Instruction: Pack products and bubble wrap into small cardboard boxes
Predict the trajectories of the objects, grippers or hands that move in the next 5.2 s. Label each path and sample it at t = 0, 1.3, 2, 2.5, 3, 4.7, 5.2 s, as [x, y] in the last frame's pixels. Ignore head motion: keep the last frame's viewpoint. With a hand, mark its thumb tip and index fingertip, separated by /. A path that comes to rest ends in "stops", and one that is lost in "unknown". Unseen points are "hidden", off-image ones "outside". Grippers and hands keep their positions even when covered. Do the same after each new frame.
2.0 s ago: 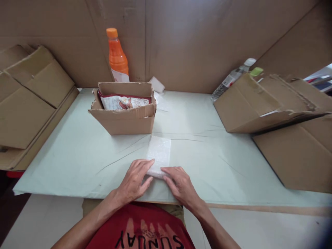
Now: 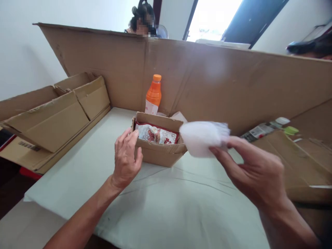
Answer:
small cardboard box with white and dark red packets: [158, 142] [158, 142] [218, 194] [242, 209] outside hidden [318, 234]
small cardboard box with red snack packets: [41, 121] [41, 121] [41, 121] hidden hidden [92, 162] [146, 177]
bubble wrap strip: [204, 138] [198, 187] [198, 187] [198, 187] hidden hidden hidden
left hand: [139, 150]/[142, 133] [133, 155]/[124, 140] [172, 186]/[171, 178] [191, 198]/[183, 178] [197, 225]/[200, 216] [85, 161]/[96, 144] [108, 189]/[102, 169]
right hand: [211, 146]/[210, 144] [186, 165]/[186, 153] [237, 247]/[252, 217] outside/[300, 237] outside [157, 220]/[152, 210] [166, 224]/[171, 199]

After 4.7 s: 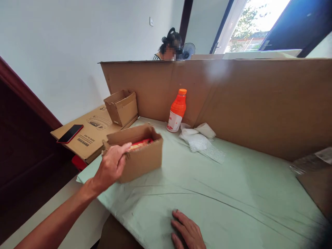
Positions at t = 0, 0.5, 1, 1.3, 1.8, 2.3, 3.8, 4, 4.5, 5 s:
small cardboard box with red snack packets: [136, 154] [169, 180] [179, 147] [178, 143] [178, 143] stops
bubble wrap strip: [206, 131] [206, 131] [206, 131] [206, 131] [207, 131] [226, 155] [200, 224] [200, 220] [199, 211] [198, 220]
left hand: [123, 156]/[133, 144] [134, 186]/[130, 169] [161, 160]/[155, 151] [161, 160]/[155, 152] [160, 159]/[155, 155] [160, 159]/[154, 150] [179, 246]/[192, 246] [182, 229]/[191, 219] [185, 221]/[190, 205] [184, 224]/[190, 213]
right hand: [178, 233]/[174, 221] [188, 240]/[195, 213] [192, 181]/[194, 165] [208, 173]/[202, 166] [208, 134]/[204, 127] [244, 167]/[237, 166] [220, 196]/[212, 189] outside/[232, 237] [206, 247]/[199, 235] outside/[203, 242]

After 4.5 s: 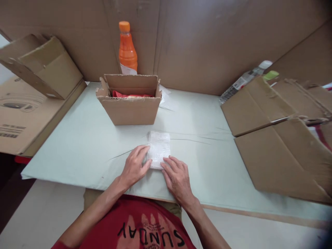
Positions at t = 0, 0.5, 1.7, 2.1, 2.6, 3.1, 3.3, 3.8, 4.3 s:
small cardboard box with red snack packets: [130, 101] [130, 101] [130, 101] [130, 101] [133, 99] [132, 98] [132, 98] [180, 126] [169, 129]
bubble wrap strip: [159, 149] [158, 155] [151, 171] [159, 159] [130, 85] [149, 105] [157, 113] [178, 134] [178, 134]
left hand: [149, 160]/[152, 148] [149, 162]/[153, 153] [145, 169]/[143, 152] [122, 127]/[120, 108] [113, 118]/[114, 100] [105, 112]/[90, 91] [110, 117]/[102, 105] [145, 137]/[144, 126] [142, 137]/[139, 132]
right hand: [165, 168]/[160, 164] [165, 173]/[162, 167] [156, 176]/[156, 162] [162, 157]/[163, 161] [143, 89]/[143, 93] [151, 85]/[150, 84] [169, 110]/[170, 102] [190, 149]/[193, 152] [183, 156]/[191, 142]

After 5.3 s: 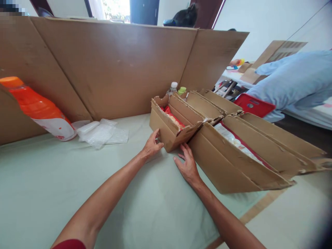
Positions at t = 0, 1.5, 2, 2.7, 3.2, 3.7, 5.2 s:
small cardboard box with red snack packets: [174, 124] [161, 125] stops
small cardboard box with red and white packets: outside outside outside outside outside [8, 187] outside
bubble wrap strip: [100, 133] [100, 133] [100, 133] [100, 133] [100, 133] [100, 133] [121, 171]
left hand: [164, 144]/[160, 129] [31, 198]/[39, 183] outside unknown

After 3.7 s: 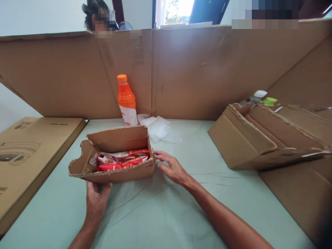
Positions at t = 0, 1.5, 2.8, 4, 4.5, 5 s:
small cardboard box with red and white packets: [115, 156] [111, 166] stops
bubble wrap strip: [158, 129] [182, 175] [174, 195] [169, 216] [168, 207] [168, 202]
left hand: [111, 178]/[97, 166] [108, 213]/[90, 195] [173, 243]/[180, 243] outside outside/[166, 246] [164, 245]/[164, 222]
right hand: [159, 163]/[150, 154] [185, 200]/[178, 192] [179, 174]/[173, 163] outside outside/[180, 232] outside

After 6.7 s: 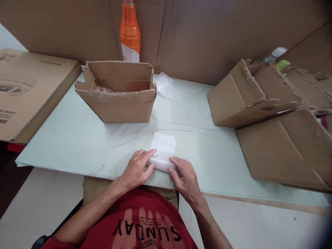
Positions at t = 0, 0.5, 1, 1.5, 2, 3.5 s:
small cardboard box with red and white packets: [118, 93] [118, 93] [118, 93] [118, 93] [118, 93] [127, 95]
bubble wrap strip: [162, 151] [161, 155] [159, 152] [157, 163] [158, 151] [130, 89]
left hand: [152, 163]/[157, 152] [151, 163]/[157, 151] [150, 158]/[142, 141] [153, 168]/[152, 143] [132, 139]/[127, 117] [100, 110]/[97, 102]
right hand: [171, 168]/[169, 160] [167, 166]/[165, 156] [165, 160]/[164, 153] [161, 171]/[161, 155] [161, 152]/[160, 153] [147, 107]/[147, 101]

